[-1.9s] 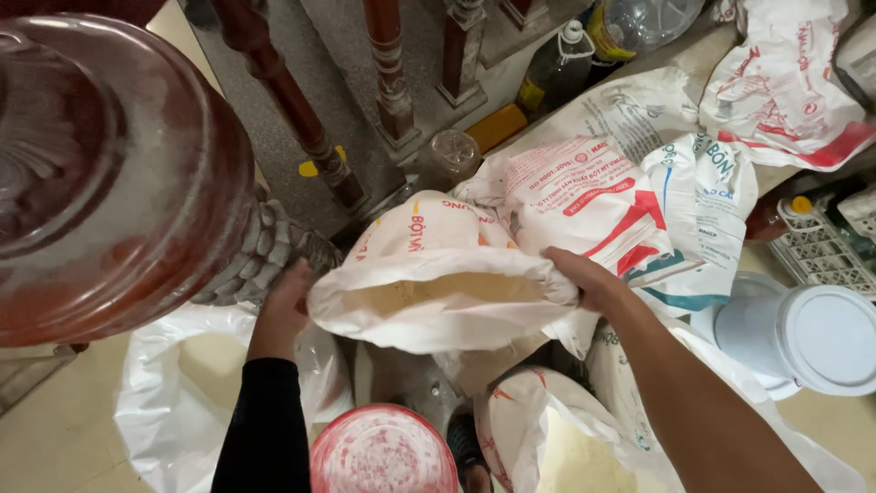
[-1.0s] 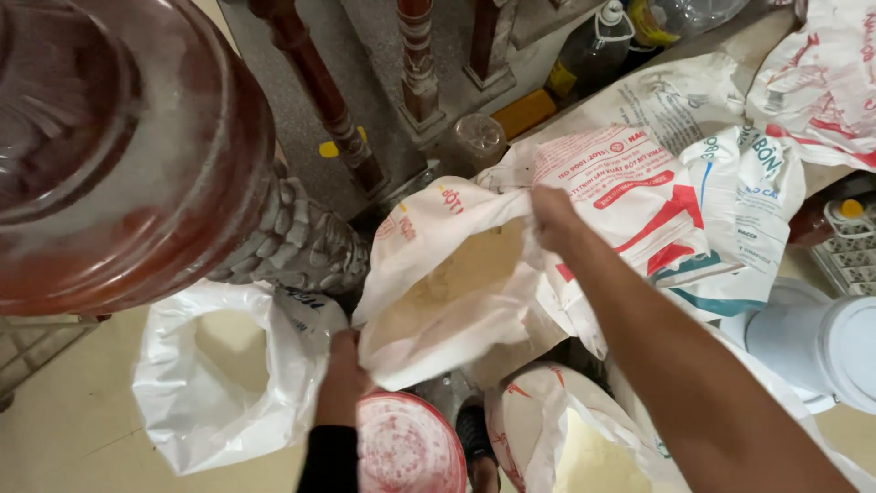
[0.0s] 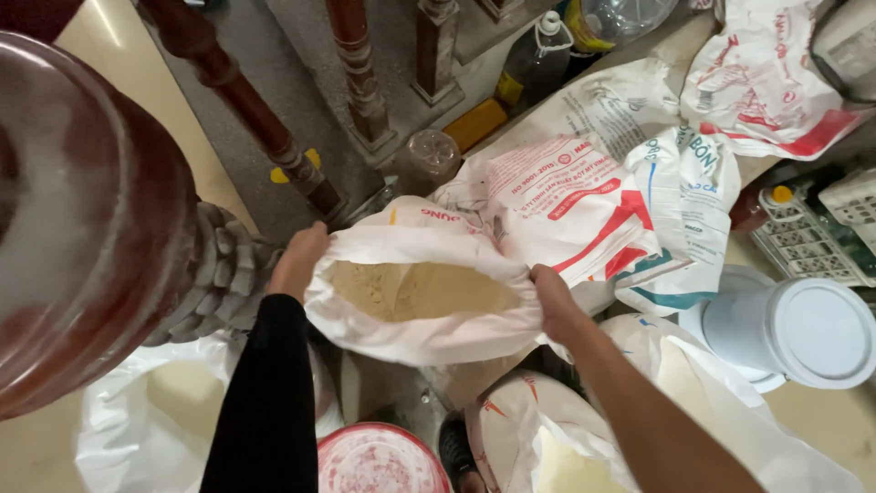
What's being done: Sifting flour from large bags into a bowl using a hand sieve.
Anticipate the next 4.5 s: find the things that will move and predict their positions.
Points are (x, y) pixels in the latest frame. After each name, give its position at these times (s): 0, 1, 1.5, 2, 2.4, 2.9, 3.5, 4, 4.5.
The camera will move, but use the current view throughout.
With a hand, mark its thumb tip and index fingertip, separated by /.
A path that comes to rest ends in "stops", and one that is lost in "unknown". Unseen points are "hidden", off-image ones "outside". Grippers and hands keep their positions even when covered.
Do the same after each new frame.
white flour sack with red and yellow print: (422, 285) (395, 294) (397, 290) (412, 289) (415, 294) (429, 298) (433, 313) (410, 301) (400, 298)
small cream plastic scoop bowl: hidden hidden (375, 257) (410, 261) (391, 272) (400, 276) (404, 277) (403, 282) (405, 315)
left hand: (325, 221)/(334, 238) (416, 283)/(378, 256) (384, 287)/(352, 228) (400, 267)/(426, 233) (387, 316)/(390, 241) (425, 312)/(383, 268) (429, 295)/(402, 251) (424, 302)/(397, 260) (420, 291)/(411, 287)
right hand: (534, 272)/(514, 274) (453, 283)/(512, 239) (482, 284)/(505, 250) (495, 291)/(516, 256) (503, 299)/(523, 259) (476, 338)/(484, 276) (488, 355)/(495, 327) (497, 319)/(517, 324) (493, 312)/(511, 314)

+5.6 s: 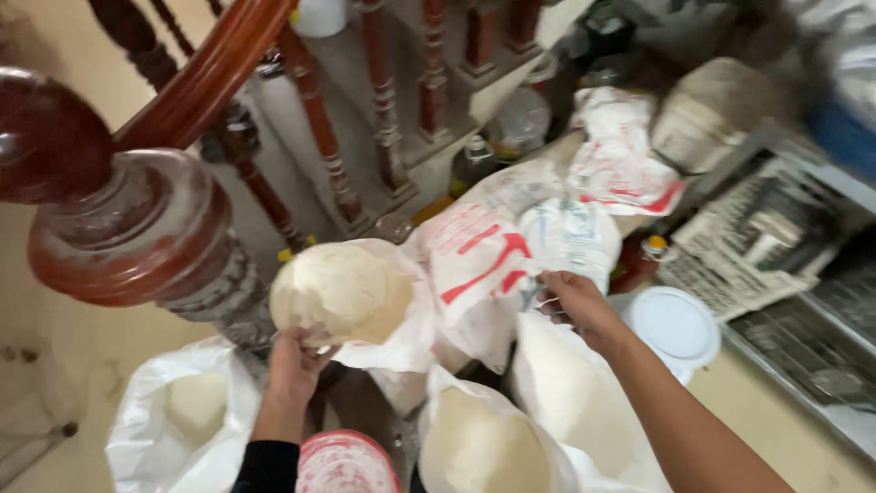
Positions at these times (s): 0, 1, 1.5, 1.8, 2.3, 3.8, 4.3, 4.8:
small cream plastic scoop bowl: (339, 293) (808, 184) outside outside outside outside outside outside
round metal hand sieve: hidden (875, 102) (875, 102) (875, 102) (875, 102) outside outside outside
left hand: (305, 331)/(314, 318) (772, 200)/(759, 194) outside outside outside outside outside outside/(834, 60)
right hand: (544, 277)/(537, 286) outside outside outside outside outside outside outside

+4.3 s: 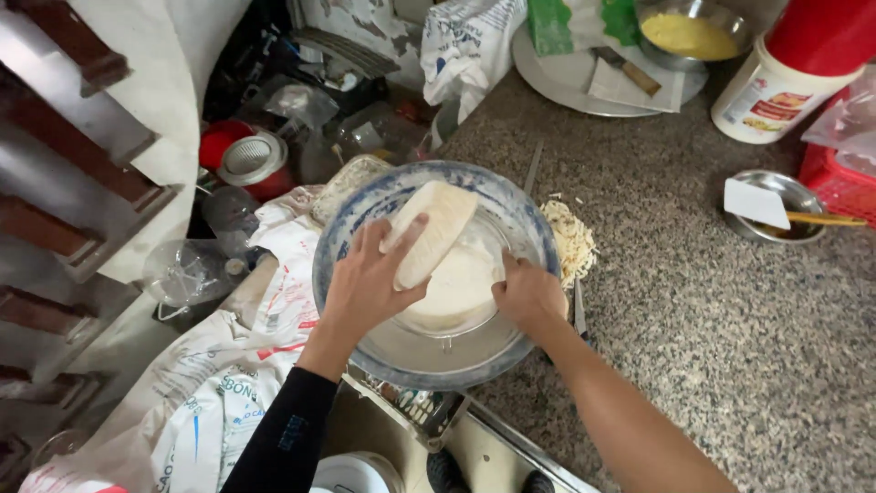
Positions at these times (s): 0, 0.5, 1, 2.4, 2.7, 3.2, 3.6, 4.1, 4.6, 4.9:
small cream plastic scoop bowl: (430, 233) (344, 255) outside outside outside hidden hidden hidden hidden hidden
round metal hand sieve: (449, 278) (431, 274) (431, 274) (431, 274) (431, 274) (431, 274) (420, 261) (431, 271) (391, 227) (394, 227)
left hand: (424, 285)/(422, 219) (314, 271)/(279, 275) outside outside (5, 457)/(22, 430) (284, 316)/(287, 301) (353, 269)/(338, 248) (362, 256)/(353, 253) (326, 216)/(319, 226) (322, 210)/(309, 219)
right hand: (502, 283)/(509, 250) (467, 279)/(478, 253) (218, 422)/(203, 392) outside (51, 448)/(68, 437) (447, 285)/(449, 286) (476, 269)/(495, 258) (495, 258)/(507, 262) (459, 204)/(465, 220) (454, 206)/(462, 222)

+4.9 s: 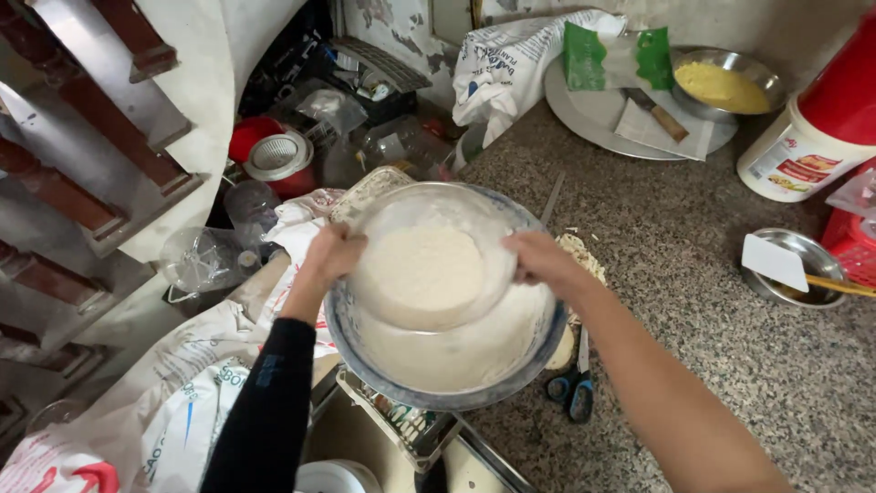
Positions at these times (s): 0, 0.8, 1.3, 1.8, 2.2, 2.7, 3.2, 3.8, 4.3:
round metal hand sieve: (431, 257) (442, 267) (428, 271) (436, 265) (454, 269) (435, 275) (432, 266) (439, 270) (436, 262)
left hand: (359, 231)/(345, 239) (377, 232)/(357, 253) (377, 225)/(357, 238) (380, 229)/(376, 251) (386, 237)/(368, 256) (383, 239)/(362, 246) (379, 228)/(370, 245) (383, 227)/(360, 243) (385, 228)/(380, 253)
right hand: (497, 244)/(504, 262) (505, 251)/(498, 268) (505, 256)/(502, 275) (522, 245)/(509, 257) (513, 264)/(514, 282) (511, 259)/(508, 276) (516, 244)/(515, 265) (509, 252)/(512, 276) (531, 241)/(518, 250)

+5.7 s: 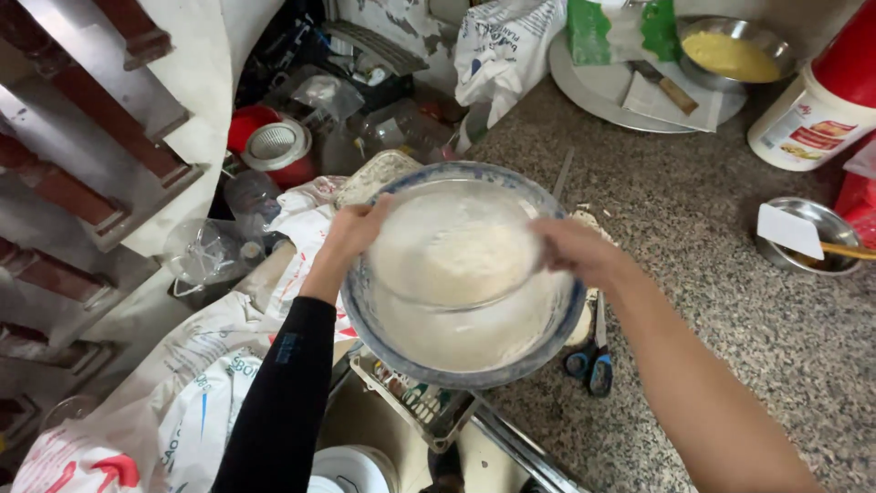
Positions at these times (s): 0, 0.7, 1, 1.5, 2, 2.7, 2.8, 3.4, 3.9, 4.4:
round metal hand sieve: (454, 245) (480, 246) (485, 246) (477, 243) (464, 247) (437, 245) (453, 248) (475, 240) stops
left hand: (396, 202)/(391, 234) (397, 214)/(391, 239) (404, 220)/(399, 243) (399, 221)/(386, 242) (391, 216)/(372, 236) (383, 208)/(374, 230) (382, 211)/(356, 232) (402, 218)/(393, 244) (402, 221)/(391, 250) (395, 214)/(385, 243)
right hand: (543, 220)/(533, 227) (535, 221)/(527, 239) (547, 209)/(537, 222) (532, 219)/(527, 239) (521, 233)/(523, 255) (524, 226)/(516, 241) (513, 247)/(516, 267) (544, 207)/(534, 224) (542, 209)/(532, 225) (534, 209)/(528, 226)

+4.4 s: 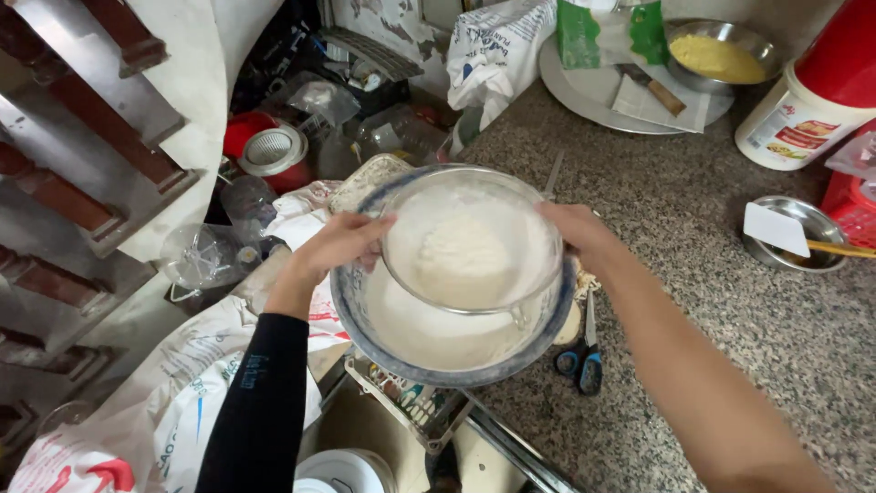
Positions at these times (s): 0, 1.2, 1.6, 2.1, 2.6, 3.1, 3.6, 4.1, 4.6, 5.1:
round metal hand sieve: (471, 240) (444, 248) (459, 246) (482, 224) (487, 229) (475, 233) (440, 250) (457, 281) (476, 230) (460, 237)
left hand: (390, 217)/(381, 245) (374, 242)/(358, 263) (345, 243)/(352, 228) (338, 232)/(353, 226) (358, 230)/(369, 221) (370, 230)/(378, 223) (372, 240)/(367, 219) (404, 225)/(410, 210) (359, 230)/(379, 226) (371, 229)/(380, 231)
right hand: (529, 213)/(523, 230) (507, 266)/(519, 254) (517, 278)/(540, 232) (531, 272)/(548, 238) (527, 276)/(546, 234) (516, 276)/(541, 243) (529, 263)/(534, 283) (528, 271)/(526, 230) (518, 276)/(544, 241) (514, 273)/(536, 243)

